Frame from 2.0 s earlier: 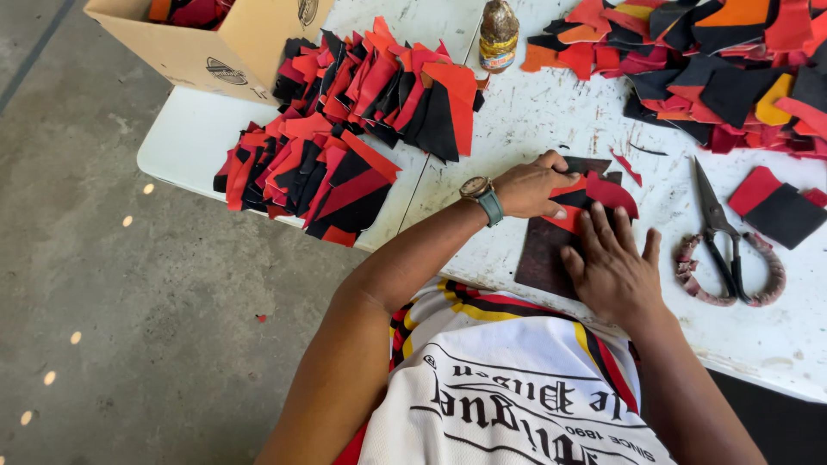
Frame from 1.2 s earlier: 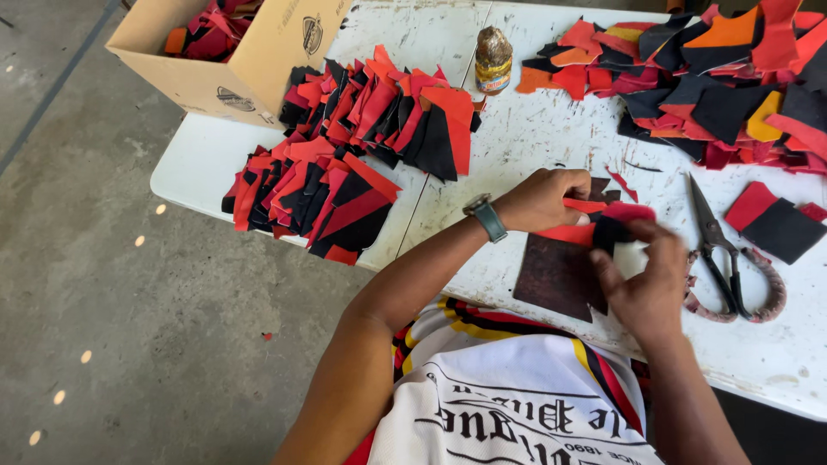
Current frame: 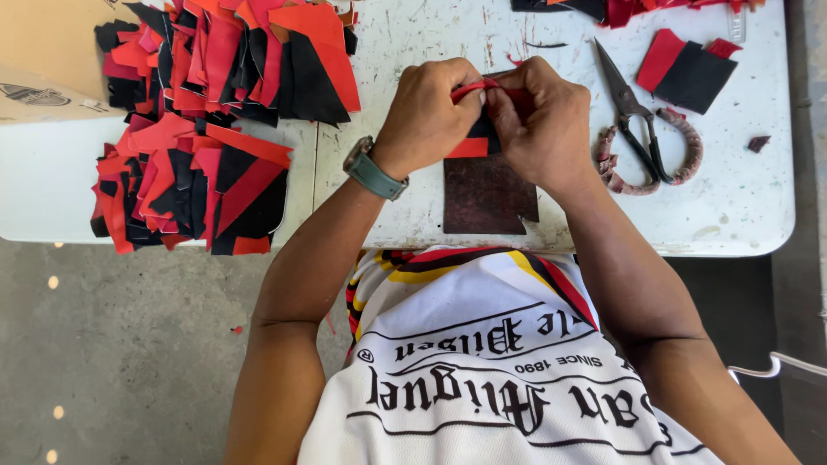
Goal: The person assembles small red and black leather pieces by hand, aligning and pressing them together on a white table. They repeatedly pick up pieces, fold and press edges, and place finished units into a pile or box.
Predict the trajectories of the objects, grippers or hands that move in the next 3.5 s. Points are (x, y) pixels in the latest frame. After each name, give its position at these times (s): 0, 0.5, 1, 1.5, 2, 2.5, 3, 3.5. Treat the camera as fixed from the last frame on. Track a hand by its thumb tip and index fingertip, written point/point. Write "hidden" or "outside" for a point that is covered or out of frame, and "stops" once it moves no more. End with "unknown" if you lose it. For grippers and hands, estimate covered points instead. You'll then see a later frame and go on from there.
orange, crimson and black leather patchwork: (481, 114) (469, 96) (481, 88) (505, 93) (496, 97) (493, 104) (478, 158) (276, 183)
left hand: (475, 93)/(470, 94) (463, 114)/(458, 85) (470, 109)/(467, 88) (487, 138)/(484, 128) (482, 146)/(478, 132) (484, 142)/(479, 134) (442, 172)/(435, 155) (268, 203)/(250, 201)
right hand: (496, 94)/(505, 91) (498, 102)/(506, 97) (499, 139)/(497, 115) (502, 144)/(506, 131) (499, 150)/(497, 131) (495, 145)/(498, 139) (501, 192)/(496, 173) (500, 165)/(502, 130)

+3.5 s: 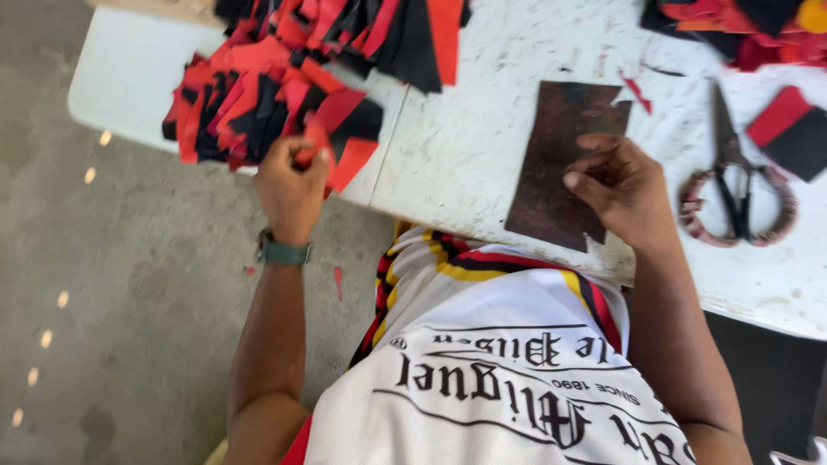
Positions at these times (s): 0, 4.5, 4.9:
leather piece with red and black triangles: hidden (612, 25) (580, 87)
left hand: (329, 151)/(312, 144) outside (581, 74)/(579, 28)

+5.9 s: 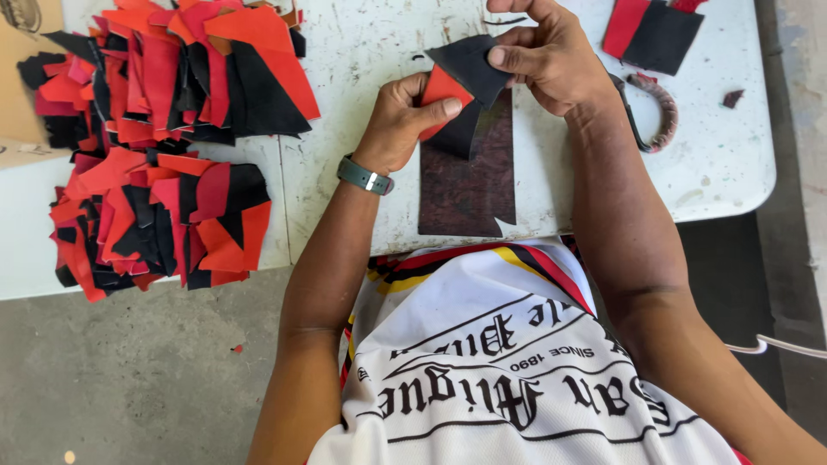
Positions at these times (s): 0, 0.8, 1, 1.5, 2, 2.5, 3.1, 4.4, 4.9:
leather piece with red and black triangles: (448, 114) (455, 134) (453, 136) (453, 132) (452, 133) (454, 134) (453, 135) (436, 114) (434, 127)
black leather scrap: (473, 65) (465, 70) (463, 69) (506, 28) (461, 57) (460, 62) (458, 66) (506, 55) (497, 75)
left hand: (456, 106)/(457, 95) (465, 110)/(467, 104) (467, 109)/(471, 109) (471, 123)/(472, 108) (467, 122)/(465, 113) (468, 125)/(466, 113) (468, 125)/(467, 113) (461, 110)/(452, 63) (457, 120)/(463, 84)
right hand: (491, 52)/(490, 13) (497, 89)/(484, 21) (492, 95)/(478, 36) (520, 45)/(526, 24) (495, 68)/(493, 51) (496, 71)/(498, 54) (495, 75)/(500, 59) (490, 104)/(487, 64) (492, 121)/(481, 102)

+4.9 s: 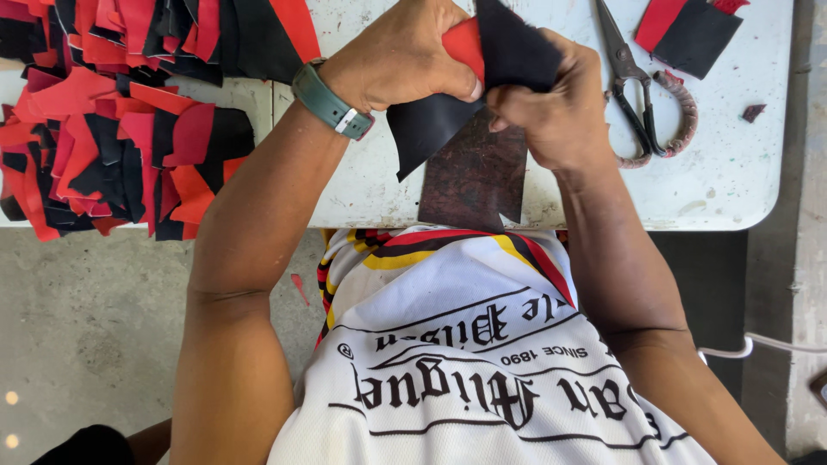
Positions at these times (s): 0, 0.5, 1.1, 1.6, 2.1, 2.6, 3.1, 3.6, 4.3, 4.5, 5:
leather piece with red and black triangles: (442, 97) (436, 98) (442, 109) (439, 111) (455, 120) (467, 132) (445, 118) (476, 14) (450, 15) (471, 20) (462, 112)
black leather scrap: (517, 49) (513, 68) (520, 70) (516, 71) (521, 78) (511, 87) (494, 63) outside (543, 3) (568, 8) (523, 112)
left hand: (467, 92)/(480, 53) (455, 93)/(440, 67) (476, 69)/(468, 69) (474, 70)/(467, 74) (487, 75)/(477, 75) (490, 83)/(488, 80) (463, 76)/(456, 60) (464, 64)/(463, 29) (487, 43)/(486, 33) (425, 47)/(428, 5) (439, 107)/(445, 89)
right hand: (503, 99)/(496, 76) (501, 92)/(513, 67) (498, 88)/(517, 84) (491, 90)/(513, 91) (512, 54)/(512, 61) (507, 73)/(516, 66) (491, 72)/(500, 66) (540, 42)/(546, 13) (507, 41)/(517, 33) (533, 50)/(534, 39) (566, 110)/(591, 64)

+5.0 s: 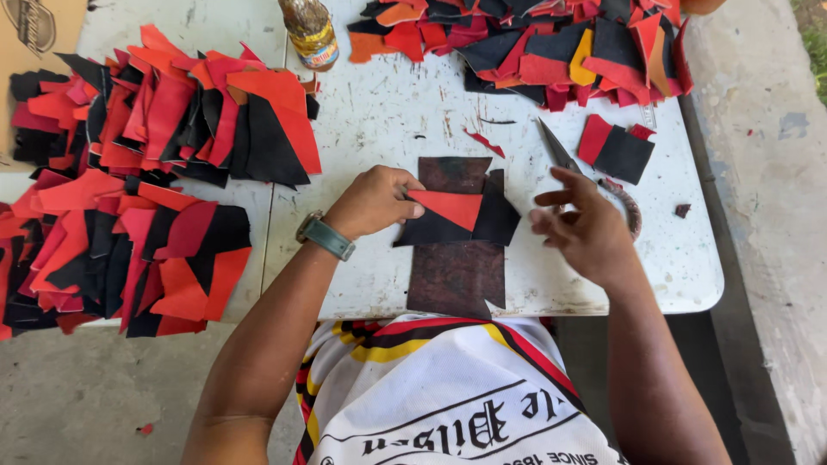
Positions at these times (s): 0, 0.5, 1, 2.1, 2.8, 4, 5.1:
leather piece with red and black triangles: (442, 214) (452, 220) (450, 219) (474, 214) (410, 195) (347, 214) (229, 263)
black leather scrap: (496, 214) (506, 215) (509, 217) (508, 220) (395, 135) (355, 146) (233, 207)
left hand: (422, 210)/(426, 196) (425, 196)/(427, 192) (412, 205)/(418, 183) (476, 229)/(464, 200) (368, 160)/(382, 154) (343, 177)/(339, 166) (469, 262)/(462, 236)
right hand: (534, 212)/(549, 176) (557, 202)/(559, 187) (558, 201)/(559, 184) (557, 207)/(548, 206) (564, 198)/(551, 198) (523, 206)/(519, 197) (570, 202)/(550, 222)

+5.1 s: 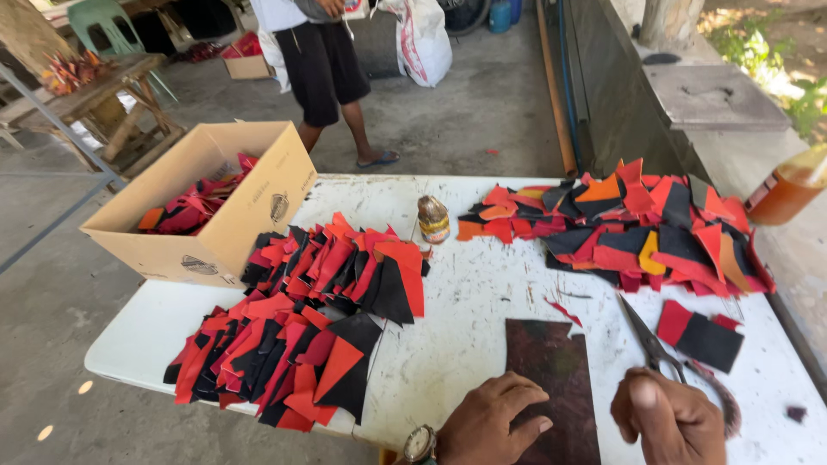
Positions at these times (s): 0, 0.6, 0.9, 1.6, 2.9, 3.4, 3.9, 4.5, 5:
leather piece with red and black triangles: (341, 377) (341, 377) (341, 377) (341, 377) (346, 377) (420, 386) (334, 404) stops
black leather scrap: (358, 332) (358, 332) (358, 332) (358, 332) (355, 320) (441, 332) (349, 354) stops
left hand: (548, 425)/(542, 397) (557, 427)/(548, 388) (538, 422)/(529, 399) (519, 462)/(514, 422) (328, 313)/(328, 313) (416, 325)/(417, 326) (466, 401)/(455, 367) (501, 418)/(489, 379) (504, 425)/(492, 380)
right hand: (652, 379)/(634, 398) outside outside (544, 430)/(544, 373) (511, 429)/(510, 369) (518, 437)/(524, 387) (522, 426)/(528, 383) (765, 345)/(788, 336) (717, 348)/(748, 342)

